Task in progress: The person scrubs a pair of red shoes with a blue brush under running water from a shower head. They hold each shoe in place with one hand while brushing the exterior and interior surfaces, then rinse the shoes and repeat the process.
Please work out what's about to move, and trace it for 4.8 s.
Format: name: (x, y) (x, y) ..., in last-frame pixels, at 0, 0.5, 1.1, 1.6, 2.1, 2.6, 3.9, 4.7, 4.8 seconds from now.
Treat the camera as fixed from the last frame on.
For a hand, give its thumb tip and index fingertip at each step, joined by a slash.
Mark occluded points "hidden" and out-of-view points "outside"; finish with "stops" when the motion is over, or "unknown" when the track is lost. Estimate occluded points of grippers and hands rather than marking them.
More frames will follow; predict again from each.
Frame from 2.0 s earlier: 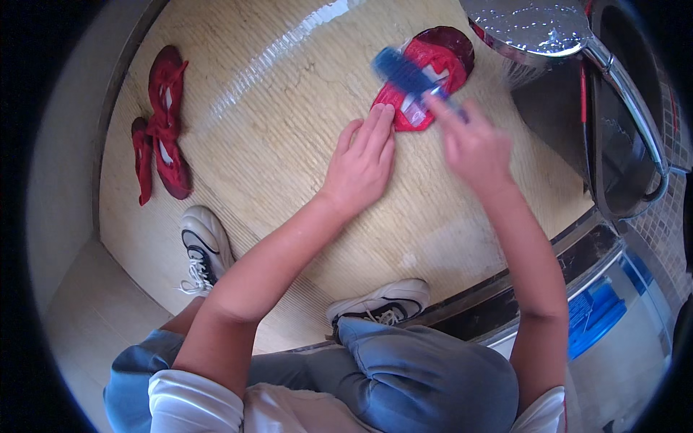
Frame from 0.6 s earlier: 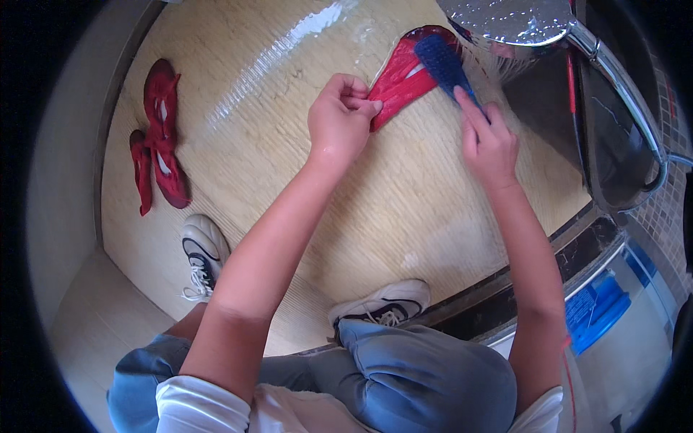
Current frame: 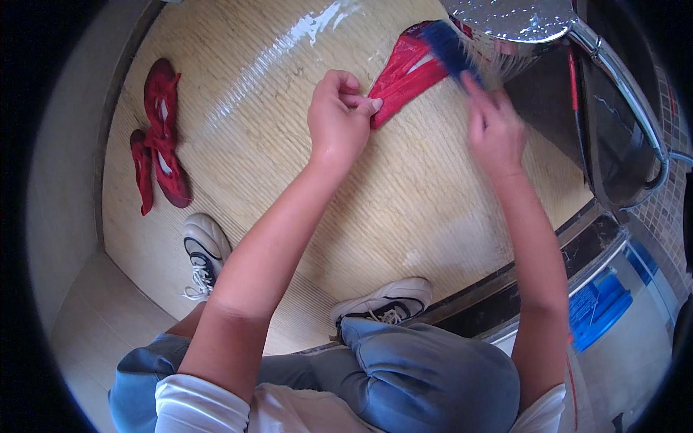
blue scrub brush: (454, 56) (412, 77) (431, 46) (490, 74) (397, 55) (431, 62) (463, 62) (405, 104) (432, 84)
red cloth shoe: (412, 71) (420, 63) (416, 68) (416, 79) (384, 70) (420, 80) (414, 86) (423, 79) (421, 83)
left hand: (374, 100)/(355, 87) (381, 118)/(395, 93) (384, 123)/(393, 92) (390, 105)/(391, 97) (396, 146)/(394, 98) (425, 157)/(427, 104) (388, 161)/(388, 118) stops
right hand: (472, 107)/(461, 78) (444, 121)/(430, 92) (453, 93)/(446, 64) (483, 91)/(489, 63) (435, 103)/(423, 73) (453, 104)/(442, 78) (469, 116)/(459, 88) (451, 134)/(436, 108) (463, 127)/(454, 99)

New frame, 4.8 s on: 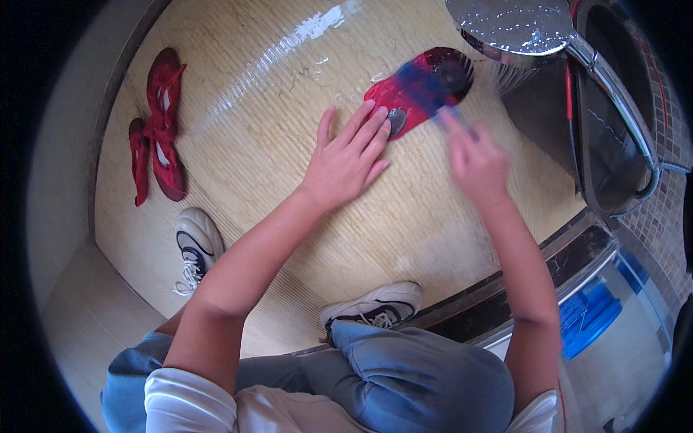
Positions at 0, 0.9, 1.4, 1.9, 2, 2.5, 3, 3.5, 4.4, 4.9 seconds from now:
blue scrub brush: (428, 93) (467, 98) (418, 119) (478, 81) (451, 94) (461, 89) (424, 110) (459, 92) (438, 101) (472, 86)
red cloth shoe: (417, 92) (422, 88) (429, 112) stops
left hand: (384, 163)/(384, 123) (418, 100)/(431, 69) (402, 175)/(424, 143) (398, 167)/(421, 138) stops
right hand: (456, 136)/(448, 108) (463, 139)/(473, 126) (457, 151)/(451, 124) (484, 129)/(482, 104) (469, 146)/(464, 120) (473, 136)/(471, 109) (462, 150)/(453, 124) (474, 143)/(467, 117) (469, 142)/(463, 116) (476, 141)/(471, 115)

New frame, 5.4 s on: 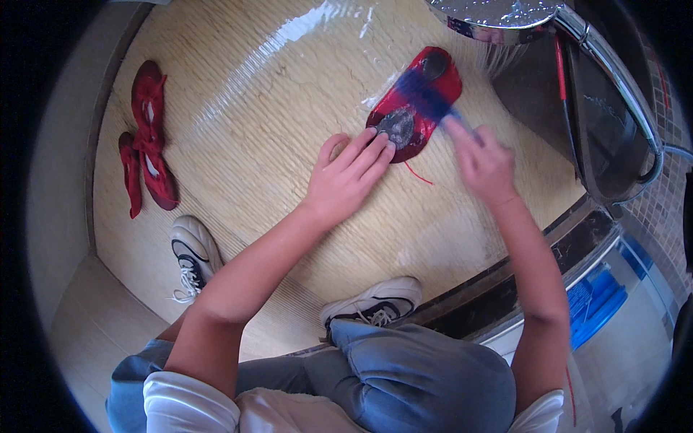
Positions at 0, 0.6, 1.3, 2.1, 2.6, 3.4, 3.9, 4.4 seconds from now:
blue scrub brush: (430, 101) (406, 130) (439, 109) (486, 89) (409, 88) (387, 108) (458, 67) (455, 66)
red cloth shoe: (416, 104) (418, 102) (418, 105) (430, 101) (389, 90) (407, 81) stops
left hand: (372, 169)/(391, 145) (368, 173)/(388, 146) (370, 170)/(389, 145) (403, 143)/(398, 119) (357, 153)/(366, 126) (365, 153)/(384, 120) unknown
right hand: (463, 141)/(450, 116) (453, 158)/(435, 135) (464, 152)/(453, 129) (489, 137)/(498, 108) (434, 147)/(428, 114) (443, 135)/(430, 106) (464, 121)/(459, 90) (461, 127)/(458, 96)

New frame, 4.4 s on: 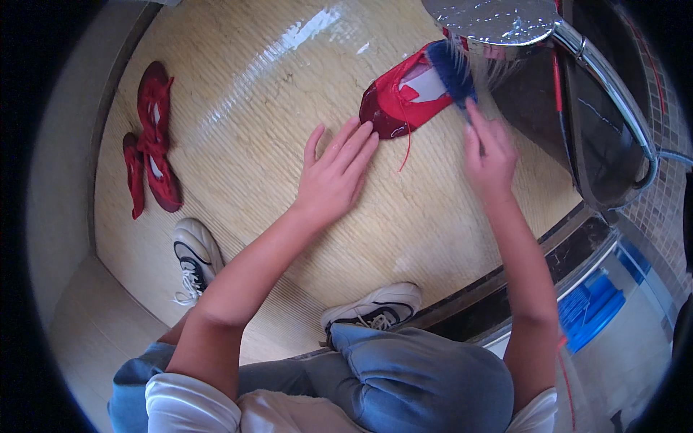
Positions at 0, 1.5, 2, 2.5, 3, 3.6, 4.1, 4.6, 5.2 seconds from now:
blue scrub brush: (455, 76) (449, 91) (467, 88) (436, 90) (467, 87) (435, 93) (438, 58) (429, 92) (163, 197)
red cloth shoe: (412, 91) (421, 115) (426, 125) (421, 129) (426, 128) (422, 125) (410, 114) (419, 105) (419, 105)
left hand: (361, 166)/(376, 136) (382, 102)/(404, 82) (419, 174)/(443, 147) (390, 164)/(408, 139) (391, 159)/(409, 138) (409, 176)/(419, 152) (358, 155)/(366, 141) (186, 169)/(188, 155) (162, 183)/(139, 162)
right hand: (459, 135)/(457, 106) (452, 134)/(462, 127) (467, 121)/(477, 97) (457, 142)/(448, 117) (470, 137)/(466, 111) (442, 127)/(465, 95) (448, 90)/(464, 69) (452, 123)/(460, 102) (194, 175)/(182, 161)

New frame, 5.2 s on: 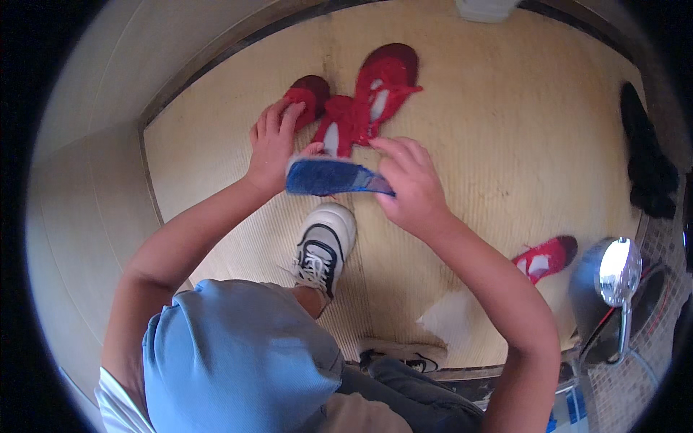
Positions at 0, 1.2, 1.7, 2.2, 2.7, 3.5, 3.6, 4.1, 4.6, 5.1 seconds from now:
blue scrub brush: (336, 178) (489, 223) (475, 235) (512, 275) (493, 295) (521, 261) (537, 255) (519, 259) (544, 256) (536, 258)
red cloth shoe: (383, 92) (557, 196) (554, 215) (538, 197) (522, 251) (513, 261) stops
red cloth shoe: (336, 132) (516, 188) (533, 194) (508, 205) stops
red cloth shoe: (303, 104) (521, 151) (528, 164) (521, 161) stops
left hand: (317, 147)/(308, 107) (499, 182)/(514, 164) (491, 221)/(523, 221) (506, 230)/(516, 222) (473, 281)/(491, 275) (468, 280)/(496, 265) stops
right hand: (383, 187)/(389, 170) (510, 235)/(522, 228) (495, 263)/(508, 257) (514, 304)/(527, 294) (508, 309)/(519, 301) (522, 286)/(529, 271) (527, 284)/(535, 270) (522, 285)/(530, 270) (533, 288)/(540, 273) (526, 285)/(536, 271)

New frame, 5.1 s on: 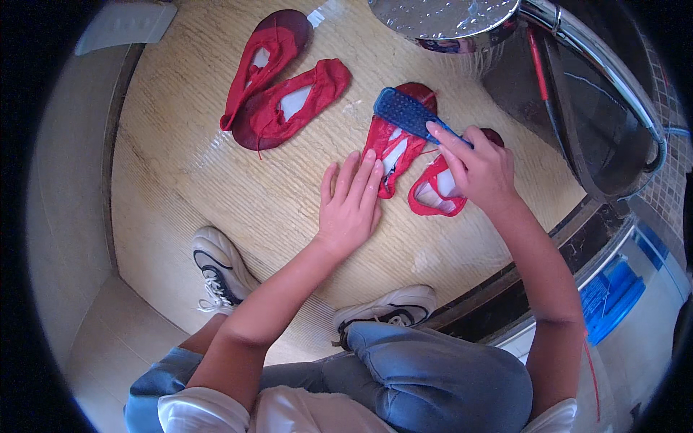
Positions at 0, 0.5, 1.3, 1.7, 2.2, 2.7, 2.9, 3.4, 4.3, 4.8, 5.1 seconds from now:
blue scrub brush: (415, 117) (391, 146) (430, 123) (396, 167) (454, 109) (400, 174) (440, 120) (415, 135) (391, 136) (407, 109) (378, 72)
red cloth shoe: (398, 141) (402, 135) (397, 137) (397, 134) (394, 135) (402, 130) (396, 131) (399, 129) (396, 127) stops
left hand: (371, 201)/(378, 162) (369, 201)/(377, 163) (372, 198)/(379, 163) (360, 178)/(353, 164) (355, 187)/(358, 169) (355, 189)/(359, 166) (353, 189)/(359, 166) (356, 187)/(361, 164) stops
right hand: (439, 155)/(426, 129) (434, 164)/(420, 140) (456, 160)/(447, 132) (446, 180)/(435, 155) (470, 155)/(461, 131) (450, 177)/(434, 157) (462, 166)/(449, 144) (456, 162)/(446, 139) (444, 157)/(432, 129) (439, 144)/(432, 102) (422, 108)/(415, 75)

